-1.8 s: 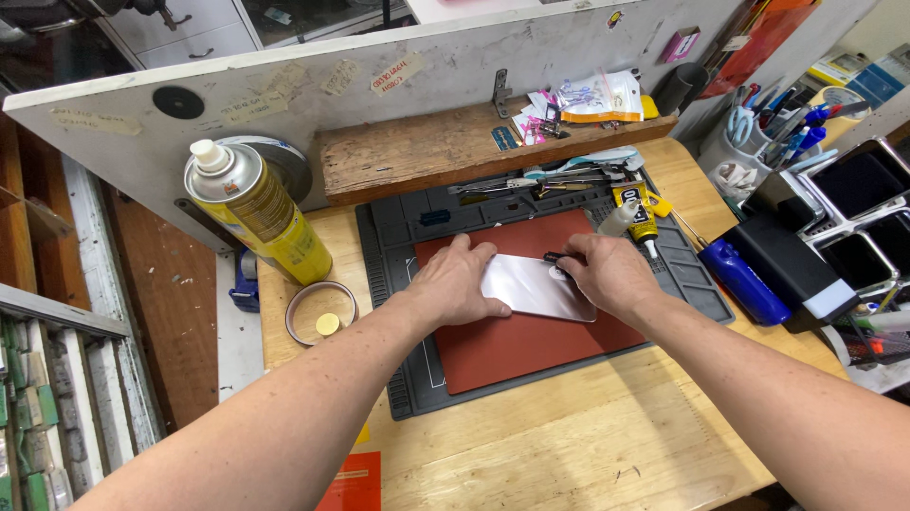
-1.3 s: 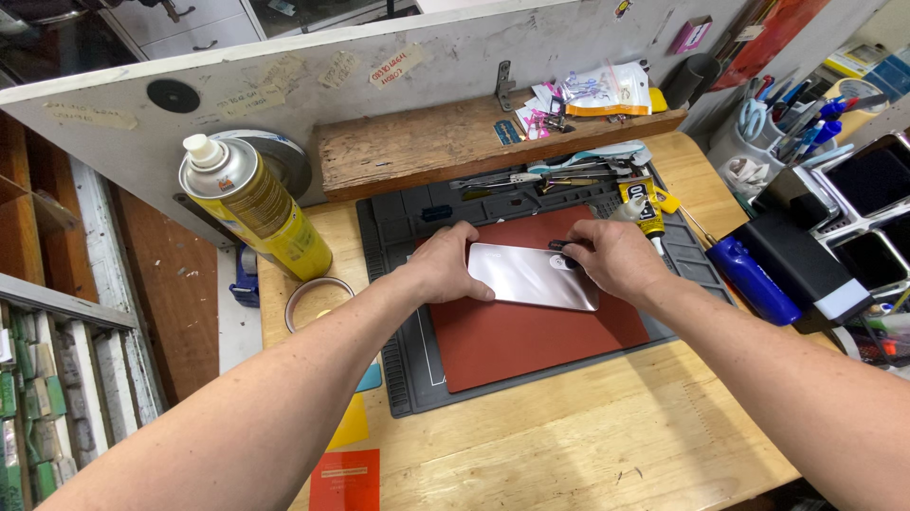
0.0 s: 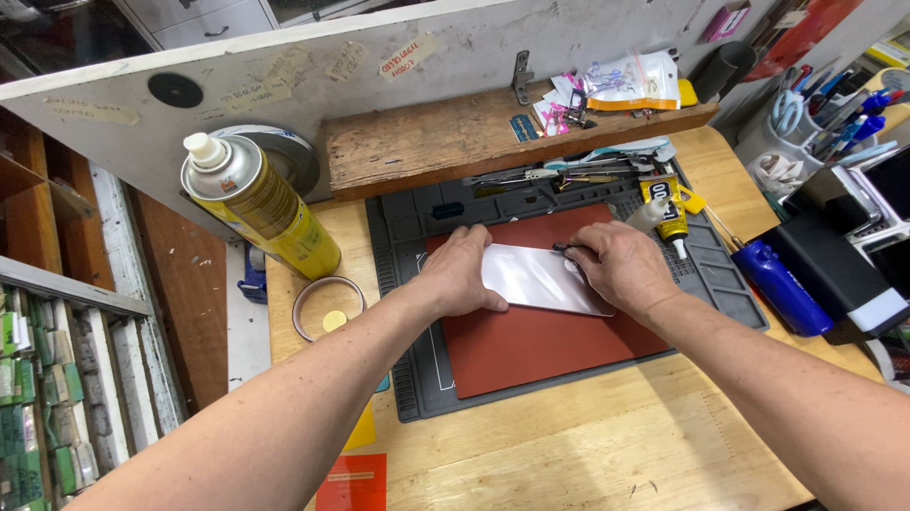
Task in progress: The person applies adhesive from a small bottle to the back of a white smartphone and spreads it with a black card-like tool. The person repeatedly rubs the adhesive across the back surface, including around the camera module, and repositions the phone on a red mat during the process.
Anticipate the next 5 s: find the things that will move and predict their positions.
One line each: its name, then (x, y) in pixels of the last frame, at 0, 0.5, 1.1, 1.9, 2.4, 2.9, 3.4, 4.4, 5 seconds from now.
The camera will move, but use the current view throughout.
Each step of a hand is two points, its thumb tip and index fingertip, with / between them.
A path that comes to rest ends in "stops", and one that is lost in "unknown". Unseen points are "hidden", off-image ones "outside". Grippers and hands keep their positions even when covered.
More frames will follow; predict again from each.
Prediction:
small translucent dropper bottle: (646, 216) (645, 217) (620, 257) (616, 261) (618, 261) (668, 218) (642, 215) stops
right hand: (571, 253)/(577, 248) (638, 232)/(682, 196) (608, 280)/(623, 230) (603, 277)/(617, 251) (605, 277)/(618, 252) (661, 221)/(671, 204) (647, 220)/(684, 194) (568, 253)/(575, 250) (557, 247)/(565, 241)

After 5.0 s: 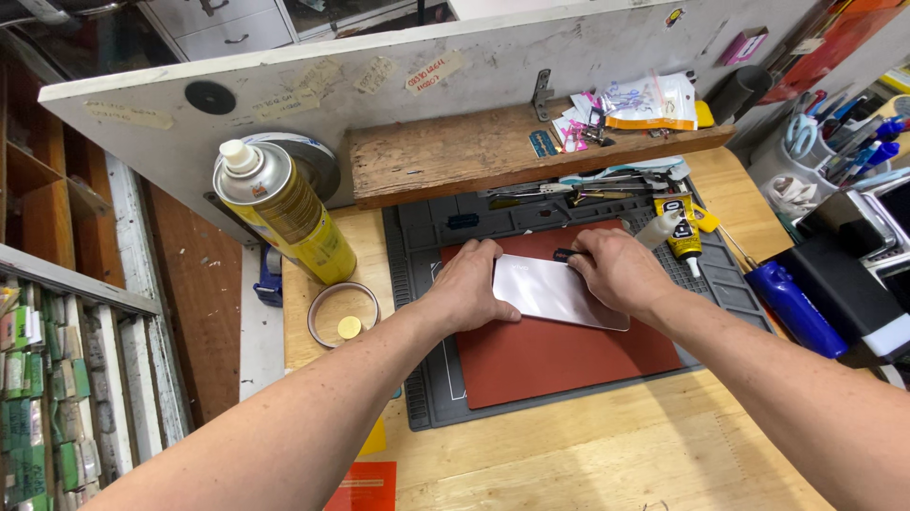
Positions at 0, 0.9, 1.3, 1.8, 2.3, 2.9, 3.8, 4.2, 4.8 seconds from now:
small translucent dropper bottle: (655, 231) (655, 231) (655, 231) (655, 231) (655, 231) (655, 231) (655, 231) (650, 231) (608, 270)
right hand: (570, 260)/(578, 255) (572, 265)/(578, 259) (568, 263)/(573, 259) (565, 262)/(571, 258) (562, 261)/(568, 258) (558, 262)/(565, 259) (656, 258)/(712, 222) (638, 242)/(664, 218) (603, 285)/(604, 255)

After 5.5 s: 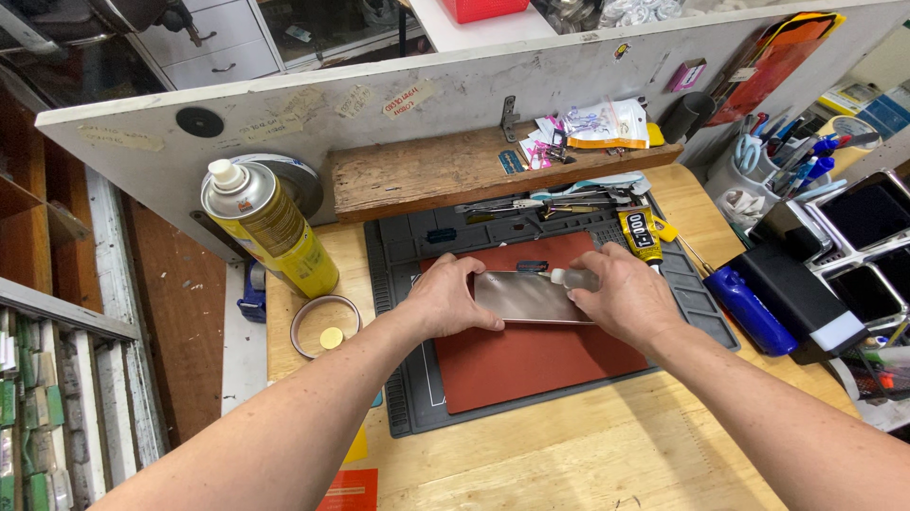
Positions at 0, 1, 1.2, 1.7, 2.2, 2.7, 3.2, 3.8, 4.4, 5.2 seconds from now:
small black card-like tool: (532, 265) (532, 265) (531, 269) (530, 272) (529, 271) (529, 269) (523, 270) (507, 267) (506, 267) (499, 267)
small translucent dropper bottle: (577, 280) (619, 237) stops
right hand: (574, 296)/(578, 270) (584, 266)/(587, 253) (533, 278)/(539, 263) (533, 273)/(540, 269) (533, 274)/(539, 270) (531, 274)/(536, 270) (524, 273)/(529, 269) (505, 272)/(508, 264) (506, 271)/(510, 265) (499, 272)/(504, 267)

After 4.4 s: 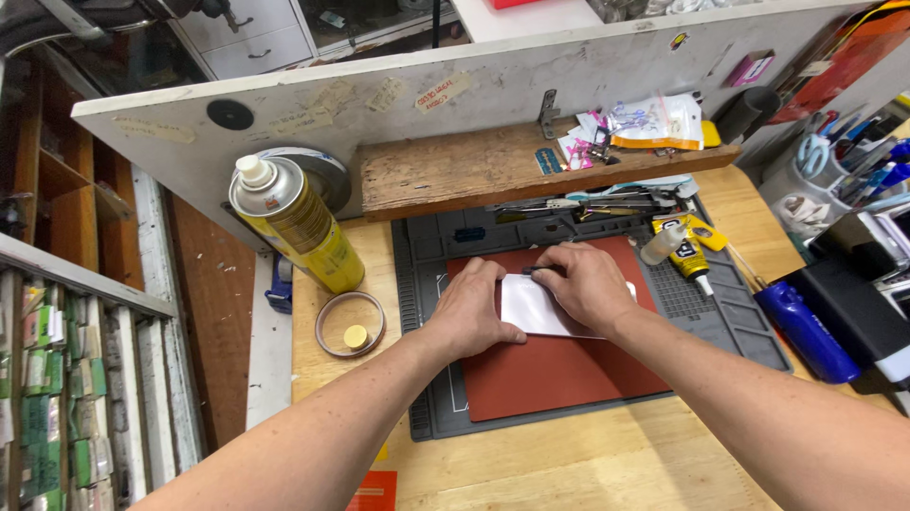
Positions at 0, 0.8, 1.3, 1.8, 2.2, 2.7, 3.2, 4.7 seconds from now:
small black card-like tool: (536, 271) (528, 271) (527, 271) (524, 270) stops

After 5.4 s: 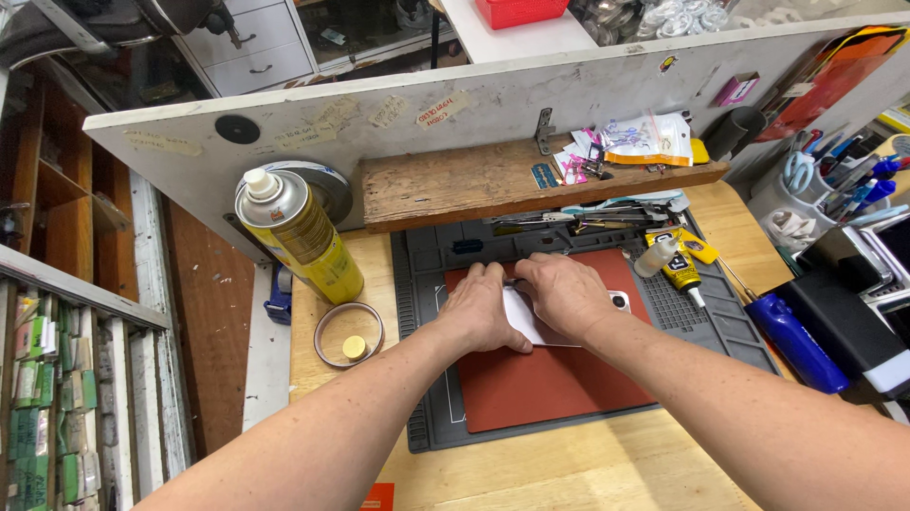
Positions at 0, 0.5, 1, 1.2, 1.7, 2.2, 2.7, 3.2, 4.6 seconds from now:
small translucent dropper bottle: (655, 257) (655, 257) (655, 257) (655, 257) (631, 268) (560, 297) (560, 298) (662, 257) (651, 261)
left hand: (526, 355)/(500, 283) (525, 355)/(501, 283) (527, 353)/(501, 284) (522, 354)/(499, 281) (513, 355)/(508, 292) (513, 350)/(507, 308) (514, 352)/(508, 294) (518, 351)/(497, 294) (537, 328)/(505, 275)
right hand: (534, 289)/(521, 278) (532, 289)/(526, 284) (593, 289)/(609, 271) (656, 276)/(697, 260) (615, 284)/(630, 262) (547, 318)/(562, 293) (551, 318)/(564, 296) (655, 256)/(672, 241) (521, 286)/(525, 280)

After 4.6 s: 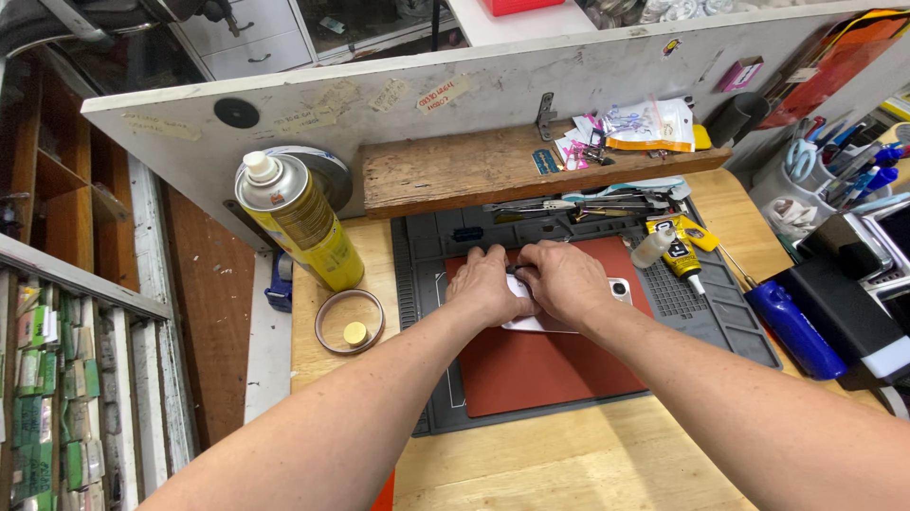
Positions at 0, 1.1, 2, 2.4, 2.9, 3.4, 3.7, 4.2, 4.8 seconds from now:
small black card-like tool: (518, 270) (518, 269) (519, 269) (520, 269) (522, 269) (521, 269) (522, 269) (526, 270) (540, 250)
right hand: (521, 274)/(525, 267) (529, 276)/(522, 268) (524, 275)/(528, 269) (525, 273)/(529, 269) (527, 272)/(530, 270) (527, 272)/(530, 269) (527, 271)/(532, 269) (531, 277)/(529, 264) (536, 260)/(540, 253)

